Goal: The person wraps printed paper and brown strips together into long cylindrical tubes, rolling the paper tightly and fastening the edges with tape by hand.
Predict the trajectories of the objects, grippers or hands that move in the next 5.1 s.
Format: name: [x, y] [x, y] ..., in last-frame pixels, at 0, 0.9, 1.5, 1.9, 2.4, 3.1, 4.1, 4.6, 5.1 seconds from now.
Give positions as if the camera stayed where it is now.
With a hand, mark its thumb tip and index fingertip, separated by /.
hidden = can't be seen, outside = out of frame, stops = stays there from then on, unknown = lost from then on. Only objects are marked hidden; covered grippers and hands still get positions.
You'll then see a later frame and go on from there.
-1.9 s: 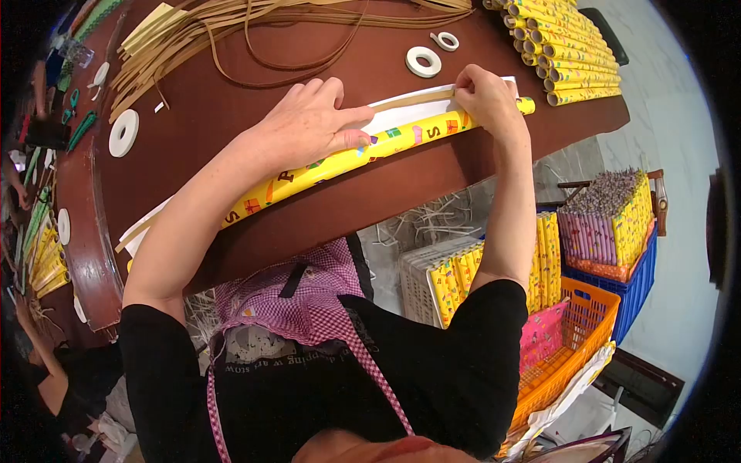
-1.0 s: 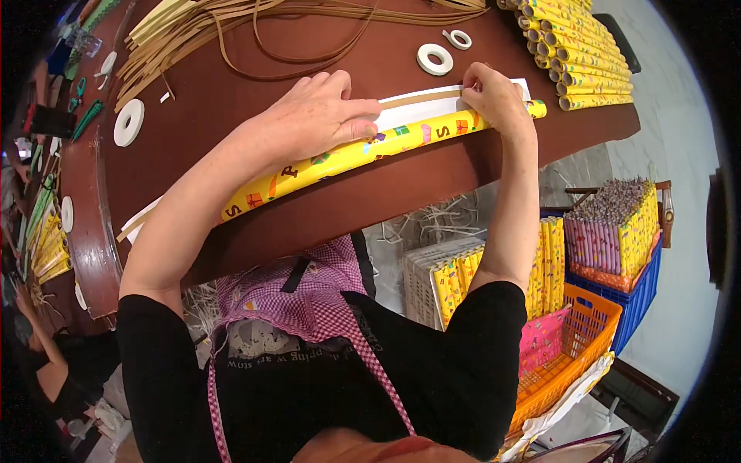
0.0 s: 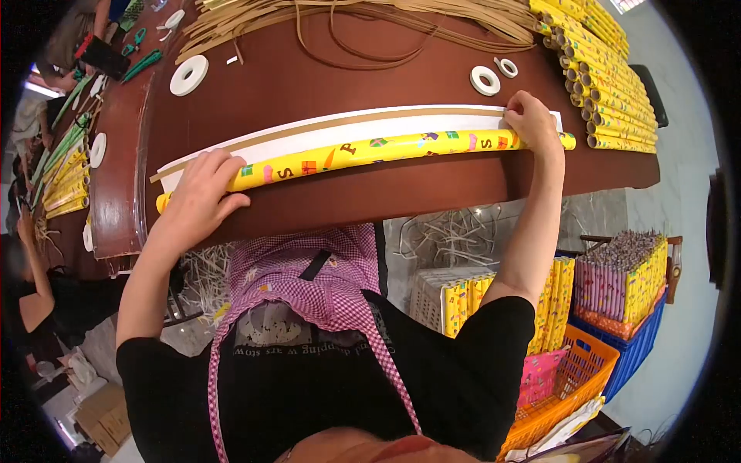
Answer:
yellow printed paper tube: [365, 149] [211, 178] [225, 173] [240, 174] [234, 171] [242, 170] [262, 169] [257, 168] [266, 174]
brown paper strip: [336, 122] [252, 140] [241, 144] [231, 147] [244, 144] [246, 145] [241, 146] [234, 146] [208, 150]
left hand: [245, 197]/[241, 165] [128, 217]/[126, 194] [302, 162]/[302, 136] [322, 157]/[319, 128] [322, 156]/[320, 128] [323, 161]/[319, 128] [323, 161]/[321, 127] [323, 164]/[320, 130] [378, 151]/[377, 121]
right hand: [510, 111]/[513, 109] [342, 117]/[350, 117] [339, 116]/[348, 116] [338, 120]/[345, 119] [390, 110]/[394, 111] [433, 90]/[440, 93] [447, 115]/[453, 114] stops

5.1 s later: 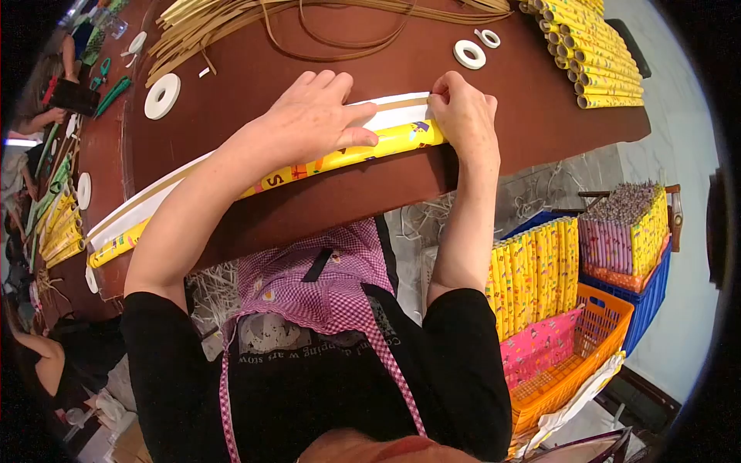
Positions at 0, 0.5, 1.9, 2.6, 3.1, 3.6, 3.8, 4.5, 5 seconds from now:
yellow printed paper tube: [261, 184] [262, 180] [219, 181] [216, 192] [279, 165] [222, 194] [216, 196] [231, 195] [218, 192]
brown paper strip: [195, 168] [241, 143] [225, 143] [252, 148] [252, 148] [252, 148] [252, 148] [252, 148] [254, 172]
left hand: [373, 143]/[367, 111] [425, 135]/[409, 106] [430, 137]/[433, 105] [228, 217]/[202, 190] [203, 209]/[195, 186] [217, 205]/[200, 189] [219, 206]/[202, 192] [205, 224]/[194, 206] [188, 215]/[180, 204]
right hand: [436, 95]/[439, 93] [438, 94]/[440, 95] [432, 144]/[430, 111] [424, 141]/[417, 118] [473, 140]/[469, 130] [330, 163]/[310, 143] [302, 181]/[281, 155] [354, 162]/[334, 139] [350, 149]/[326, 126]

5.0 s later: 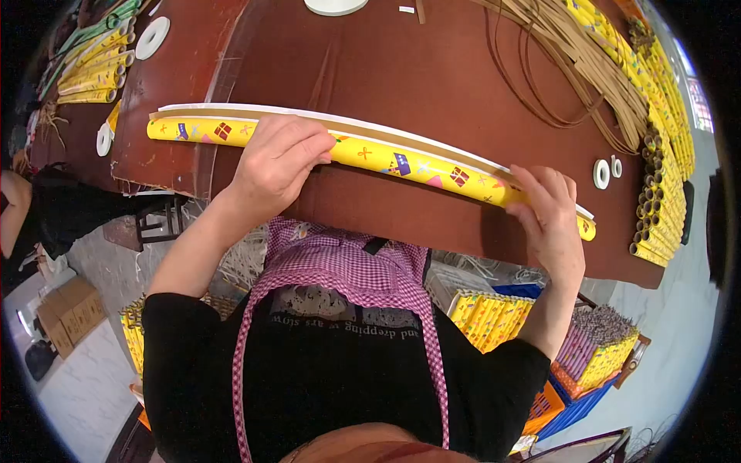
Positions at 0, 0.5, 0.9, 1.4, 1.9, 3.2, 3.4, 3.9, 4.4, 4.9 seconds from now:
yellow printed paper tube: [380, 157] [371, 151] [369, 149] [370, 154] [387, 159] [478, 193] [482, 194] [467, 183] [440, 180] [398, 172]
left hand: [322, 155]/[326, 141] [322, 145]/[325, 137] [321, 140]/[325, 134] [322, 152]/[323, 143] [370, 174]/[384, 151] [372, 173]/[391, 164] [369, 170]/[391, 163] [373, 175]/[388, 162] [373, 178]/[387, 164] [366, 188]/[383, 167]
right hand: [517, 207]/[516, 176] [432, 191]/[436, 125] [425, 189]/[428, 133] [424, 185]/[424, 156] [421, 181]/[422, 157] [551, 217]/[593, 198] [559, 224]/[595, 209] [584, 244]/[601, 236] [576, 236]/[600, 216] [442, 228]/[494, 147]

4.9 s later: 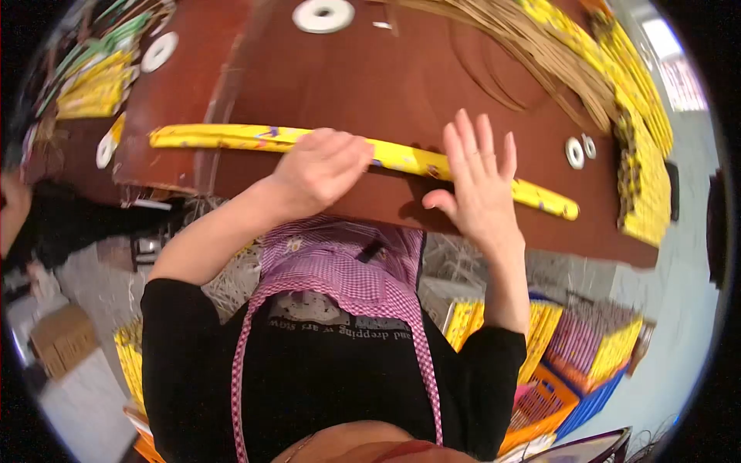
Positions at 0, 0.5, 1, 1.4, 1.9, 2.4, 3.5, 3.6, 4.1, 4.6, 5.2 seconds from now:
yellow printed paper tube: [380, 154] [329, 143] [294, 142] [285, 143] [304, 140] [284, 143] [295, 144] [312, 143] [359, 147] [392, 152] [391, 148]
left hand: [353, 172]/[366, 151] [287, 153]/[277, 143] [161, 128]/[146, 144] [161, 128]/[154, 150] [157, 135]/[157, 141] [157, 137]/[153, 145] [157, 140]/[155, 135] [155, 141]/[154, 133] [324, 163]/[336, 114] [343, 166]/[375, 140] [343, 155]/[383, 139]
right hand: [424, 203]/[460, 123] [408, 177]/[386, 141] unknown

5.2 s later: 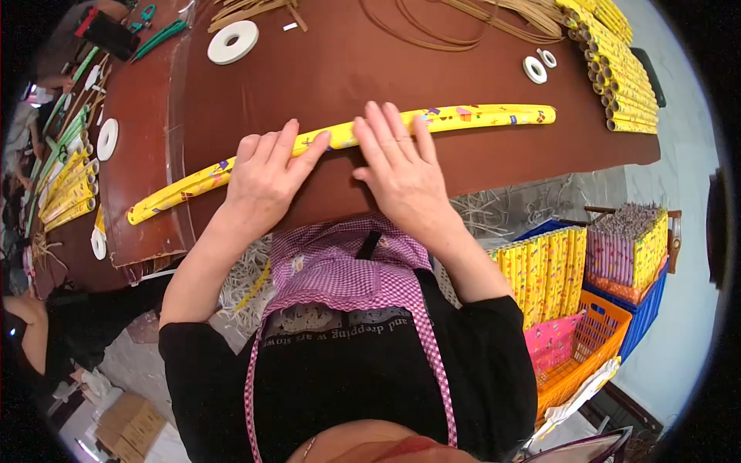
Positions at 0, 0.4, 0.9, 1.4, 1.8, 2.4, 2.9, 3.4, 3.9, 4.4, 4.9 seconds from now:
yellow printed paper tube: [336, 137] [331, 138] [350, 136] [351, 135] [368, 132] [386, 130] [386, 130] [392, 130] [385, 128] [382, 130] [368, 131]
right hand: [362, 174]/[360, 124] [377, 193]/[404, 130] [362, 144]/[423, 84] [414, 176]/[471, 129] [417, 126]/[478, 86] [465, 108]/[527, 91] [486, 122]/[535, 111] [520, 113]/[560, 107] [568, 116]/[591, 117] [544, 78]/[576, 72] [522, 68]/[562, 53]

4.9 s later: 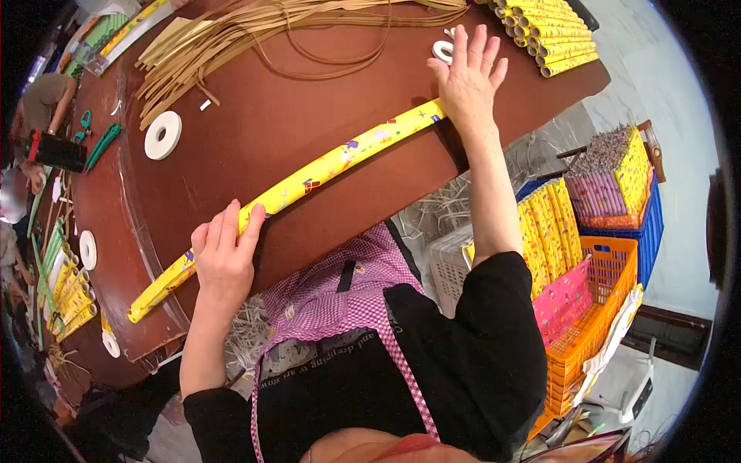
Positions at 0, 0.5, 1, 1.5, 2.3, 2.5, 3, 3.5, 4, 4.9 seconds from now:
yellow printed paper tube: [295, 185] [273, 198] [246, 218] [237, 225] [248, 215] [250, 215] [236, 224] [226, 232] [221, 236] [204, 248]
left hand: [243, 236]/[255, 208] [244, 234]/[252, 203] [245, 235]/[250, 208] [252, 235]/[247, 203] [238, 247]/[233, 220] [236, 254]/[235, 230] [191, 274]/[156, 249] [198, 270]/[188, 244] [194, 270]/[186, 247] [189, 275]/[176, 257]
right hand: [428, 59]/[461, 27] [413, 56]/[443, 17] [296, 131]/[273, 77] [328, 179]/[286, 155] stops

